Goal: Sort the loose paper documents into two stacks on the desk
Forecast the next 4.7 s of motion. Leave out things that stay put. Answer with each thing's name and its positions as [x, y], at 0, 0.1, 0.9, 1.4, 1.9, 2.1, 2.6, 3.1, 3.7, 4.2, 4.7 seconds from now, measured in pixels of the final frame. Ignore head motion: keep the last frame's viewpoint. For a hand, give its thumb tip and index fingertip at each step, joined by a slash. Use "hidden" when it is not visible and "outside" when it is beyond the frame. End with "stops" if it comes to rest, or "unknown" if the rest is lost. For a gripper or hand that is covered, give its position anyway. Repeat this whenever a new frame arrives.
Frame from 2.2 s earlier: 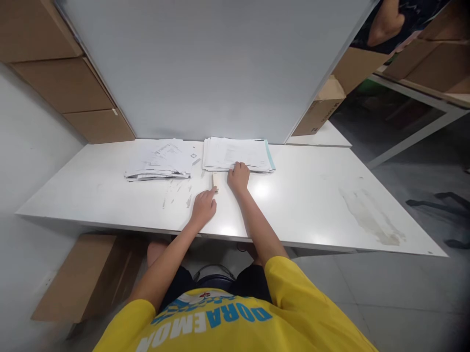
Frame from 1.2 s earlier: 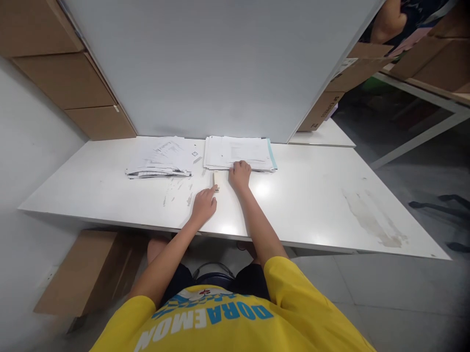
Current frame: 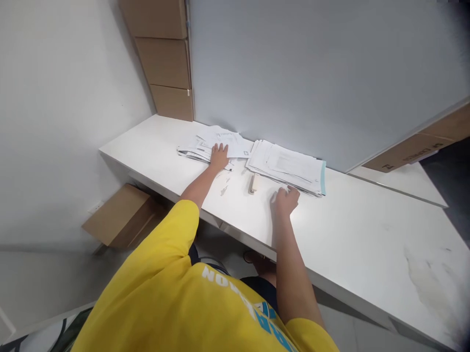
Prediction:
printed form with square code: [227, 145] [229, 143] [232, 147] [239, 148] [233, 202] [246, 216] [249, 222] [235, 209] [230, 205] stops
left hand: [227, 158]/[227, 146] [227, 157]/[226, 145] [222, 159]/[228, 150] [222, 158]/[226, 148] [223, 219]/[232, 217] [233, 233]/[241, 230] [226, 225]/[236, 216] [199, 207]/[199, 197] [203, 212]/[201, 203] [207, 209]/[202, 203] [208, 211]/[205, 204]
right hand: [283, 189]/[286, 186] [283, 188]/[286, 185] [280, 188]/[282, 184] [280, 188]/[282, 185] [257, 222]/[255, 223] [253, 241]/[252, 234] [268, 238]/[270, 234] [259, 221]/[269, 210] [253, 214]/[253, 206] stops

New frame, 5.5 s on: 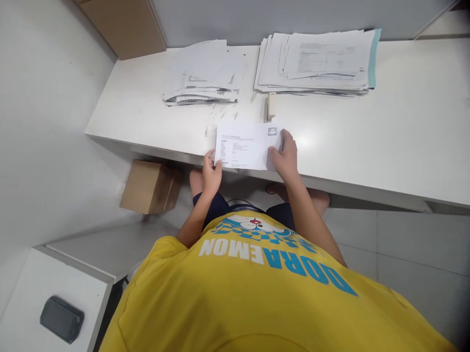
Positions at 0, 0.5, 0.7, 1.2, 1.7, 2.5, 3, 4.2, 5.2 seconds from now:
small cream stapler: [270, 107] [270, 107] [270, 107] [270, 107] [270, 107] [274, 102] [276, 98] [274, 102] [269, 105]
printed form with square code: [247, 146] [256, 142] [264, 137] [264, 133] [265, 135] [291, 137] [295, 135] [296, 136] [325, 121]
left hand: [221, 159]/[215, 151] [225, 150]/[220, 143] [228, 145]/[223, 135] [230, 138]/[228, 129] [229, 137]/[228, 127] [265, 120]/[274, 106] [267, 119]/[276, 108] [268, 119]/[275, 109] [269, 114]/[269, 92]
right hand: [270, 145]/[280, 129] [277, 147]/[296, 122] [284, 143]/[305, 121] [286, 142]/[301, 121] [289, 145]/[297, 127] [325, 137]/[327, 119] [331, 136]/[333, 119] [332, 134]/[332, 120] [351, 133]/[359, 120]

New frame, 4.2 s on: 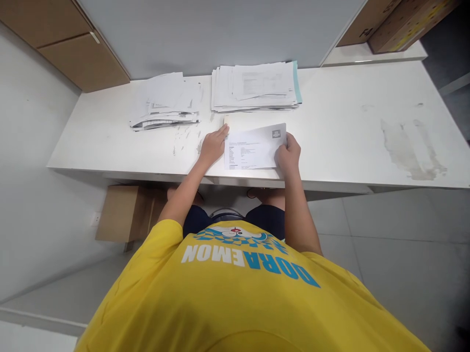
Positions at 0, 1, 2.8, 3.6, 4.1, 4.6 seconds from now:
printed form with square code: [255, 149] [274, 133] [254, 88] stops
blank-faced white sheets: [166, 95] [166, 95] [166, 95] [170, 95] [171, 97] [189, 131]
left hand: [227, 138]/[232, 129] [225, 134]/[223, 117] [217, 133]/[212, 119] [192, 113]/[184, 102] [196, 111]/[189, 104] [195, 152]/[199, 150]
right hand: [280, 145]/[277, 133] [294, 142]/[296, 131] [253, 107]/[250, 103] unknown

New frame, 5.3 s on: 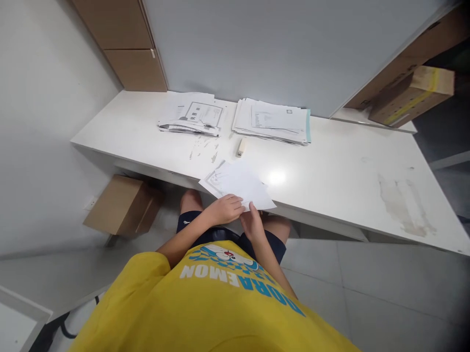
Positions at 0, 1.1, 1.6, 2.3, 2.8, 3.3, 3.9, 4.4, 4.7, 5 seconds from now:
blank-faced white sheets: [237, 184] [225, 172] [230, 184] [232, 178] [250, 168] [255, 171] [263, 172] [264, 168] stops
left hand: [242, 211]/[241, 212] [195, 175]/[195, 172] [206, 186]/[201, 178] [207, 178]/[202, 170] [226, 161]/[220, 146] [229, 164]/[229, 150] [234, 159]/[243, 150] [235, 158]/[241, 152] [237, 160]/[242, 153] [239, 151]/[244, 138]
right hand: [250, 201]/[243, 196] [244, 202]/[245, 198] [251, 196]/[242, 194] [254, 193]/[249, 193] [265, 180]/[264, 175] [273, 186]/[272, 184] [281, 187]/[279, 185] [280, 184]/[278, 180] stops

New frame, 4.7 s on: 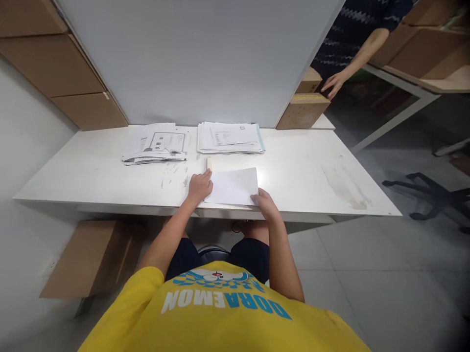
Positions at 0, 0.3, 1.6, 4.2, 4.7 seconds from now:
small cream stapler: [209, 166] [210, 164] [207, 164] [192, 177] [192, 177]
blank-faced white sheets: [233, 187] [231, 187] [230, 131] [231, 140] [231, 140]
left hand: [210, 181]/[213, 174] [210, 173]/[211, 161] [207, 172]/[206, 158] [198, 182]/[193, 170] [167, 159]/[156, 152]
right hand: [252, 196]/[250, 192] [251, 196]/[249, 192] [244, 137]/[244, 133] [280, 175]/[281, 173] [279, 174]/[282, 171]

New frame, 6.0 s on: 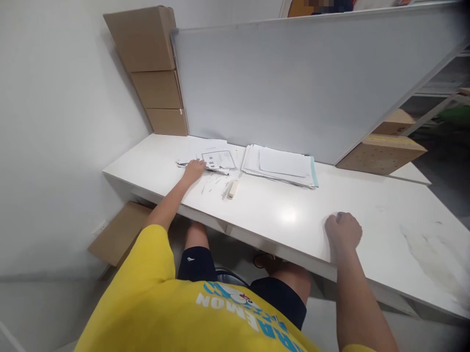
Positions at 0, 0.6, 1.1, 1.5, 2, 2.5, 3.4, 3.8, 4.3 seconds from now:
bordered certificate sheets: [215, 159] [222, 160] [203, 202] [206, 214] [228, 233] [234, 235] [241, 233] [280, 210] [275, 210]
left hand: [202, 169]/[206, 166] [206, 168]/[212, 164] [182, 212]/[184, 207] [180, 223]/[185, 220] [197, 233]/[204, 220] [215, 234]/[215, 231] [219, 232]/[219, 233] [251, 206]/[251, 199] [251, 198]/[247, 197]
right hand: [333, 216]/[336, 214] [335, 218]/[338, 214] [295, 249]/[289, 245] [241, 237]/[229, 240] [248, 243]/[244, 239] [257, 252]/[254, 241] [263, 247]/[262, 239] [294, 225]/[298, 219] [294, 225]/[297, 225]

